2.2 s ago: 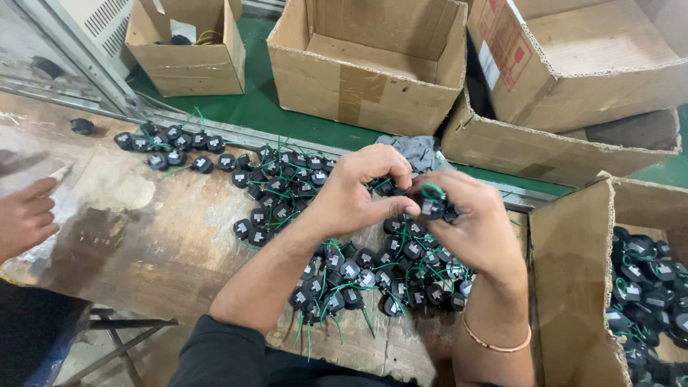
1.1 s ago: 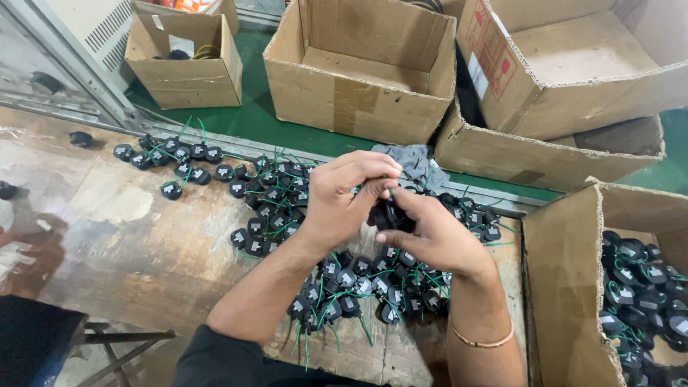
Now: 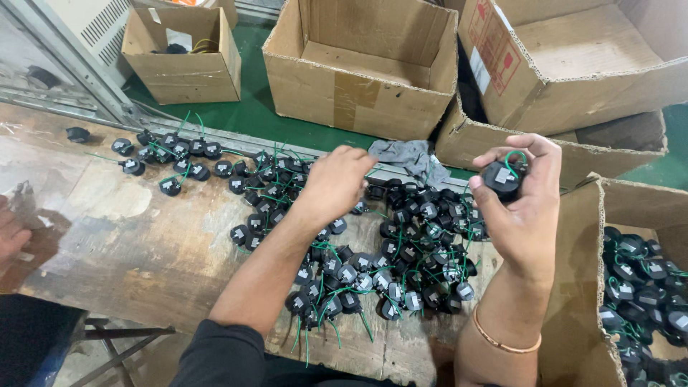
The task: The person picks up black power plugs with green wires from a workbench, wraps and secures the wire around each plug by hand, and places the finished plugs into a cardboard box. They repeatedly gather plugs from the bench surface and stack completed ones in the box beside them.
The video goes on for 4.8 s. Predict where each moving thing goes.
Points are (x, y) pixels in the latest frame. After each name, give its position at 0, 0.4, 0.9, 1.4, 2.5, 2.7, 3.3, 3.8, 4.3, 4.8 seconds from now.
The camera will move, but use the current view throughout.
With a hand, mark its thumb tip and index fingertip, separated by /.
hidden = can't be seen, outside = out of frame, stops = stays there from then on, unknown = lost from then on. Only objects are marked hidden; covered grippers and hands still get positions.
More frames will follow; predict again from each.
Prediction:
black plug with green wire: (501, 180) (489, 187) (459, 196) (432, 203) (472, 187) (473, 187) hidden hidden hidden (513, 170)
black plug with green wire: (358, 205) (356, 204) (390, 216) (410, 204) (496, 207) (497, 208) (411, 223) (428, 205) (486, 206) (456, 199)
black plug with green wire: hidden hidden hidden hidden (357, 208) (357, 208) (379, 212) (410, 186) (457, 186) (557, 157)
left hand: (362, 184)/(371, 164) (354, 194)/(350, 187) (397, 195)/(394, 185) (397, 201)/(407, 189) (351, 191)/(355, 193) (352, 201)/(354, 203) (389, 188)/(395, 180) (403, 199)/(399, 182) (397, 180)/(398, 170) (362, 185)/(369, 186)
right hand: (471, 179)/(509, 141) (461, 183)/(457, 172) (391, 255)/(387, 205) (397, 229)/(403, 194) (445, 199)/(484, 199) (447, 199)/(486, 200) (375, 245)/(381, 195) (388, 211)/(404, 175) (432, 201)/(454, 180) (564, 160)/(562, 143)

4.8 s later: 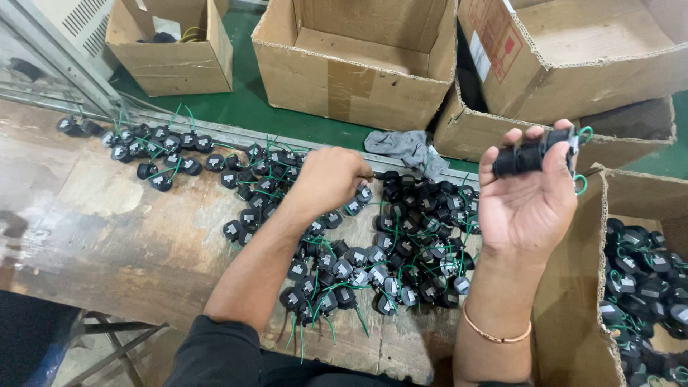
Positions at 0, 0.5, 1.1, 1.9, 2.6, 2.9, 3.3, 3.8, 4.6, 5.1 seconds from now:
black plug with green wire: (514, 161) (379, 200) (378, 215) hidden hidden hidden hidden hidden hidden hidden
black plug with green wire: (455, 193) (429, 187) (418, 191) (474, 192) hidden hidden hidden hidden hidden hidden
black plug with green wire: (559, 147) (402, 164) (397, 167) (462, 160) hidden hidden hidden hidden hidden hidden
black plug with green wire: (362, 195) (364, 185) (373, 186) (423, 169) outside hidden hidden hidden hidden hidden
black plug with green wire: hidden hidden hidden hidden hidden hidden (387, 219) (387, 210) (407, 204) (470, 181)
left hand: (359, 178)/(366, 179) (374, 161)/(372, 147) (368, 153)/(365, 141) (371, 160)/(357, 139) (392, 201)/(395, 177) (366, 212)/(375, 208) (374, 204)/(383, 199) (390, 185)/(399, 175) (391, 204)/(388, 186) (351, 207)/(354, 195)
right hand: (566, 151)/(565, 133) (402, 181)/(397, 149) (387, 198)/(382, 158) (433, 189)/(452, 145) outside unknown

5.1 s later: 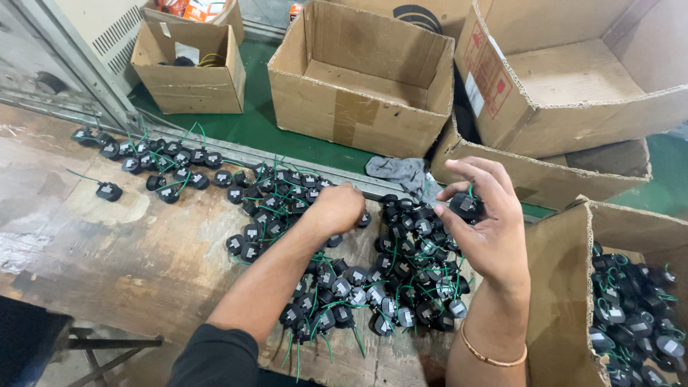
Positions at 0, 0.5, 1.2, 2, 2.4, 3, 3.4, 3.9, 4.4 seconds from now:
black plug with green wire: (464, 205) (410, 220) (410, 221) (476, 205) (400, 232) (412, 217) hidden hidden hidden
black plug with green wire: (362, 219) (371, 216) (392, 216) (481, 191) hidden hidden hidden hidden hidden
black plug with green wire: hidden hidden hidden (390, 208) (379, 228) (390, 216) (430, 206) (469, 209) (459, 202)
left hand: (349, 228)/(351, 216) (374, 199)/(390, 194) (405, 208)/(379, 195) (382, 202)/(386, 185) (392, 194)/(387, 182) (399, 210)/(384, 195) (346, 184)/(346, 165) (302, 179)/(301, 173) (339, 168)/(335, 167)
right hand: (438, 208)/(452, 165) (390, 245)/(388, 184) (378, 234)/(395, 210) (444, 200)/(455, 168) (371, 254)/(374, 209) (383, 227)/(392, 202) (400, 215)/(424, 197) (427, 209)/(457, 203) (415, 202)/(437, 189)

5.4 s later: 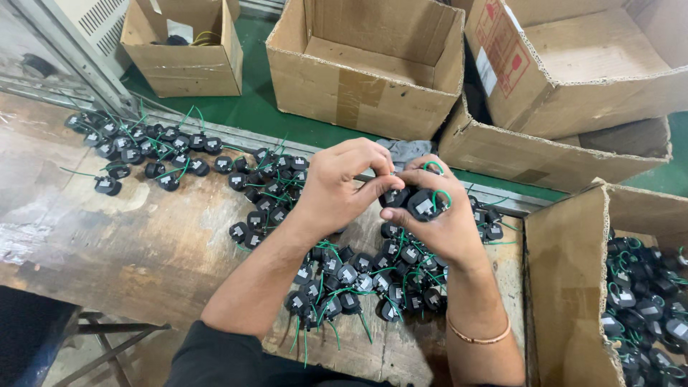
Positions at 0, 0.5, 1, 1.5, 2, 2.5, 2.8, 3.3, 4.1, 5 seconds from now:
black plug with green wire: hidden hidden hidden (498, 175) (411, 183) (388, 203) (374, 209) (380, 209) hidden hidden
black plug with green wire: (424, 204) (438, 205) (448, 203) (440, 198) (433, 193) (426, 189) (413, 198) (420, 197) hidden hidden
black plug with green wire: (393, 197) (404, 191) (415, 184) (537, 151) (443, 159) (409, 171) (398, 177) (406, 174) (411, 179) hidden
black plug with green wire: hidden hidden hidden hidden (362, 176) (379, 180) (376, 190) (379, 193) (386, 203) (668, 232)
left hand: (398, 184)/(386, 175) (395, 180)/(389, 168) (343, 175)/(344, 152) (268, 164)/(267, 156) (351, 148)/(348, 141) (370, 155)/(366, 146) (376, 169)/(372, 159) (377, 173)/(370, 163) (377, 207)/(371, 189) (295, 162)/(283, 125)
right hand: (381, 220)/(399, 184) (390, 214)/(409, 176) (397, 206)/(421, 169) (558, 164)/(539, 138) (437, 170)/(437, 146) (402, 188)/(396, 160) (383, 198)/(392, 163) (390, 194)/(393, 165) (403, 203)/(393, 173) outside

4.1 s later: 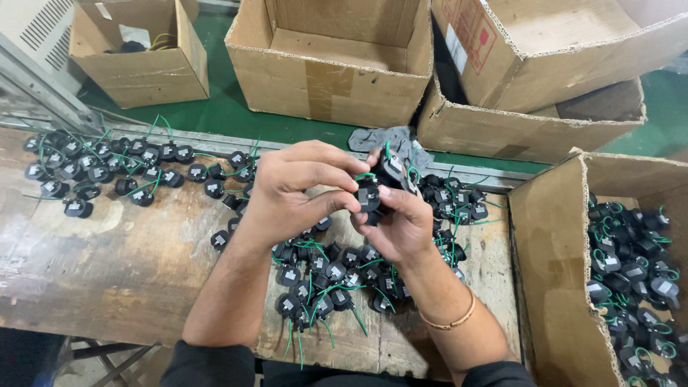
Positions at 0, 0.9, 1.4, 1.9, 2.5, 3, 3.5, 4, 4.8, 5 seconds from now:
black plug with green wire: (368, 197) (651, 193) hidden hidden hidden hidden hidden hidden hidden hidden
pair of black plugs with green wires: hidden hidden hidden (287, 169) (378, 202) (387, 201) (393, 185) (388, 189) (379, 189) (381, 190)
left hand: (358, 203)/(350, 185) (276, 162)/(260, 126) (263, 163)/(259, 152) (292, 156)/(289, 149) (383, 186)/(378, 173) (360, 198)/(368, 186) (362, 213)/(361, 187) (376, 186)/(362, 167) (380, 190)/(366, 183) (384, 182)/(372, 179)
right hand: (385, 194)/(373, 164) outside outside (681, 168)/outside (361, 226)/(348, 163) (393, 215)/(370, 190) (404, 194)/(386, 173) (379, 203)/(375, 178) (363, 200)/(362, 171) (366, 196)/(370, 160)

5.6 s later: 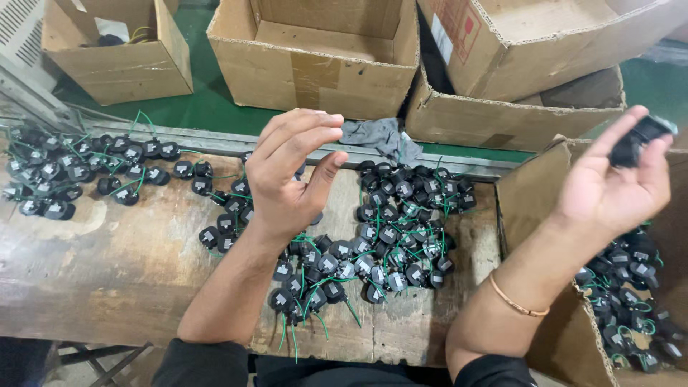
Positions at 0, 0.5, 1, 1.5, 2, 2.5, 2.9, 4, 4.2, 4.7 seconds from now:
gray cloth rag: (378, 138) (378, 138) (375, 125) (373, 168) (372, 197) (278, 160) (383, 216) (386, 206) (372, 199) (285, 157)
left hand: (347, 151)/(337, 132) (348, 148)/(339, 127) (374, 190)/(368, 172) (383, 189)/(394, 175) (382, 187)/(367, 178) (258, 156)/(259, 123) (415, 223)/(406, 175) (403, 210)/(409, 194) (386, 193)/(391, 177) (295, 157)/(293, 121)
right hand: (659, 147)/(655, 124) (516, 123)/(537, 98) (391, 136)/(395, 125) (385, 273)/(347, 181) (343, 275)/(347, 234) (383, 275)/(338, 173) (403, 280)/(366, 213) (381, 264)/(356, 200) (361, 273)/(342, 204) (358, 276)/(331, 166)

